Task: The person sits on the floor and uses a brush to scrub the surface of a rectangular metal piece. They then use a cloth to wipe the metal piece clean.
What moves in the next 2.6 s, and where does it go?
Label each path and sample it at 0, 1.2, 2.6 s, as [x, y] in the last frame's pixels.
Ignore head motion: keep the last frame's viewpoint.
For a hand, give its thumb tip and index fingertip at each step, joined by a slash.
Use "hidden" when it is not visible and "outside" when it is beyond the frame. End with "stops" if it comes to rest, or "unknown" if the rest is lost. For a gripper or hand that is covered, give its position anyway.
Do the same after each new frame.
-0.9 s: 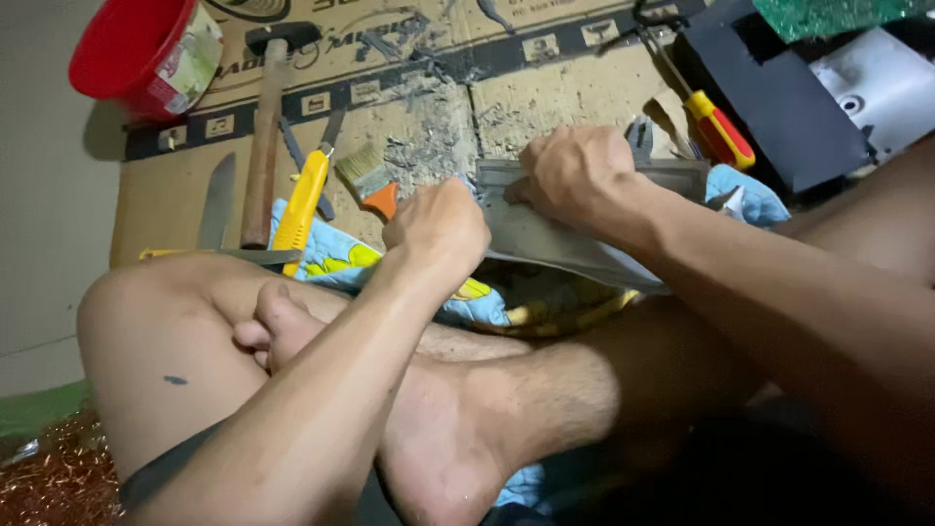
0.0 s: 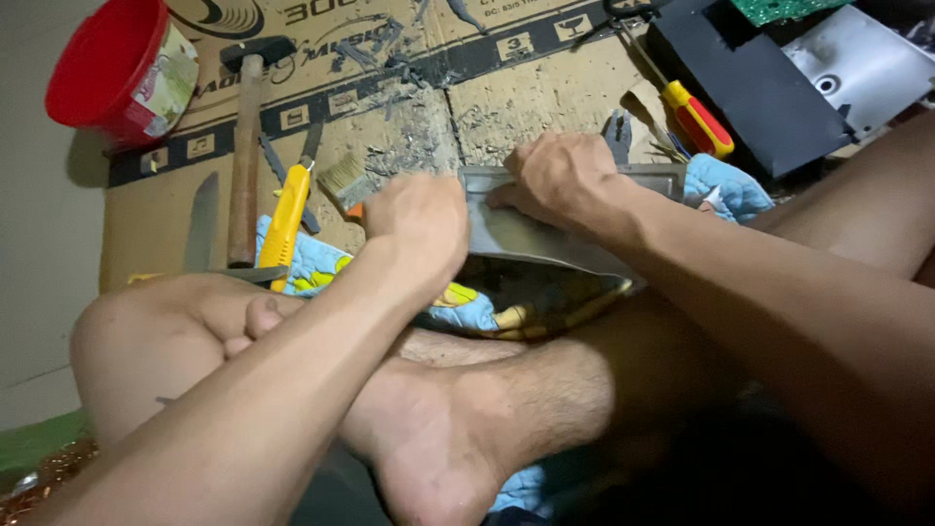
rectangular gray metal piece: [567, 219] [546, 192] [531, 163]
small metal scraper blade: hidden [354, 194] [404, 204]
left hand: [434, 208]/[438, 219] [343, 212]/[358, 207] [392, 233]/[400, 233]
right hand: [523, 178]/[548, 173] [486, 171]/[526, 162] [491, 162]/[495, 216]

